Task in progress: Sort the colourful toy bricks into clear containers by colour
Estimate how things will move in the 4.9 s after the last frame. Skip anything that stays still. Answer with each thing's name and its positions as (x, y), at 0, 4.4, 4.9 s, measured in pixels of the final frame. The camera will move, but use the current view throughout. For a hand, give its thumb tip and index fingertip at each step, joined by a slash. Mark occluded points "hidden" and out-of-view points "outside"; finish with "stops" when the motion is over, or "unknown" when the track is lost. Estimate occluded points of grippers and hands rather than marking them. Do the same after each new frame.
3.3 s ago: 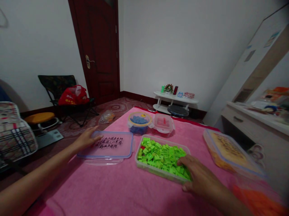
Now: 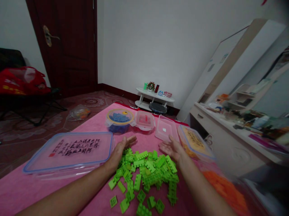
blue-rimmed lid with black writing: (72, 150) hidden (71, 142)

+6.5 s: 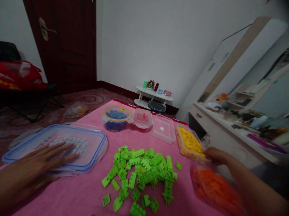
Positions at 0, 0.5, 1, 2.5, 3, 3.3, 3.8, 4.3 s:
clear rectangular container (yellow bricks): hidden (200, 136) (162, 150) (155, 140) (181, 138) (190, 137) (182, 135) (183, 135)

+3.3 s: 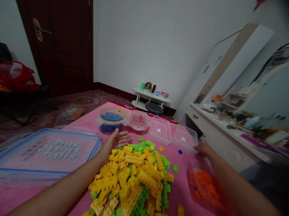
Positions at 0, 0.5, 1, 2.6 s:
clear rectangular container (yellow bricks): (186, 139) (178, 137) stops
clear container (orange bricks): (207, 189) (207, 189) (207, 189) (214, 193)
left hand: (119, 130)/(128, 133) (120, 130)/(128, 134) (120, 131)/(128, 134) outside/(122, 204)
right hand: (193, 147)/(194, 148) (186, 140)/(186, 143) (180, 160)/(177, 157) (238, 207)/(231, 191)

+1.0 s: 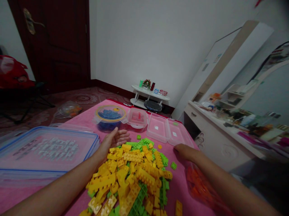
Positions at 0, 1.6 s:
clear container (orange bricks): (203, 185) (212, 189)
left hand: (119, 128)/(127, 132) outside/(121, 202)
right hand: (179, 157)/(176, 154) (235, 202)/(229, 188)

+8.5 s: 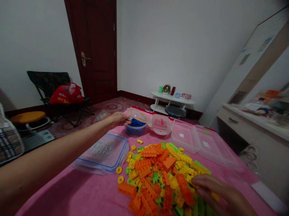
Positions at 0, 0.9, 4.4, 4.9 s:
round yellow-rimmed lid: (138, 115) (138, 142) (102, 148) (102, 148)
left hand: (132, 117)/(130, 119) (117, 137)/(126, 142) (148, 124)/(148, 123) (148, 146)/(151, 147)

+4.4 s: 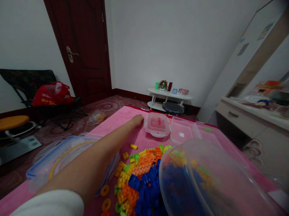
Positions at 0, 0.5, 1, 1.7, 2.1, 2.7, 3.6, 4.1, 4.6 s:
round clear container: hidden hidden (190, 173) (130, 114) (130, 120) stops
small red-rimmed lid: (158, 123) (158, 123) (158, 123) (158, 123) (158, 123) (159, 121) (131, 103) (86, 151) (85, 153)
long red brick: hidden (145, 156) (144, 159) (143, 162) stops
left hand: (144, 124)/(144, 123) (142, 157)/(146, 156) (115, 115)/(140, 131) (131, 120)/(130, 119) (137, 125)/(142, 116) (154, 129)/(155, 129) (103, 109)/(102, 110) (48, 151)/(57, 140) (60, 198)/(86, 159)

